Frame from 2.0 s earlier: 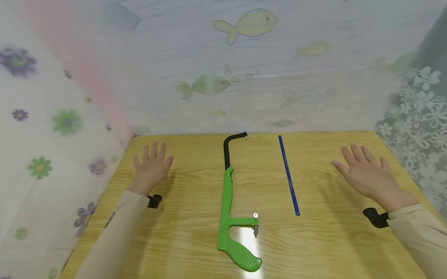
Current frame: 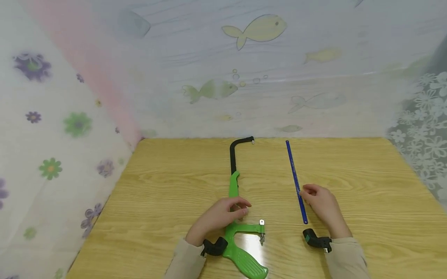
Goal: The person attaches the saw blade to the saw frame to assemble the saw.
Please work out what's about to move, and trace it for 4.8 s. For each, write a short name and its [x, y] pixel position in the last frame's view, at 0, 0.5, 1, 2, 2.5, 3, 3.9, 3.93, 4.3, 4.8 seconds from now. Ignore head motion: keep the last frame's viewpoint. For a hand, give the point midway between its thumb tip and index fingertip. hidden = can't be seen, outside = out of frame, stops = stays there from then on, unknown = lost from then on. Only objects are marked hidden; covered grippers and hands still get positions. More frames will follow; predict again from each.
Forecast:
blue saw blade: [296, 181] [298, 181] [298, 183] [293, 186] [296, 190] [296, 187] [273, 184] [273, 184] [269, 183] [261, 180]
left hand: [248, 208] [252, 218] [252, 227] stops
right hand: [299, 188] [301, 195] [303, 196] [303, 197] [301, 200] [295, 198] [274, 195] [273, 194] [269, 193] [262, 190]

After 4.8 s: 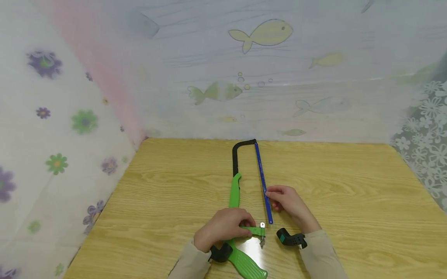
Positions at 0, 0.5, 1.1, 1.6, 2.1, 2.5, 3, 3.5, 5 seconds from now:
right hand: [264, 193] [263, 191] [261, 195] [260, 196] [259, 197] [259, 197] [264, 194] [265, 205] [262, 247]

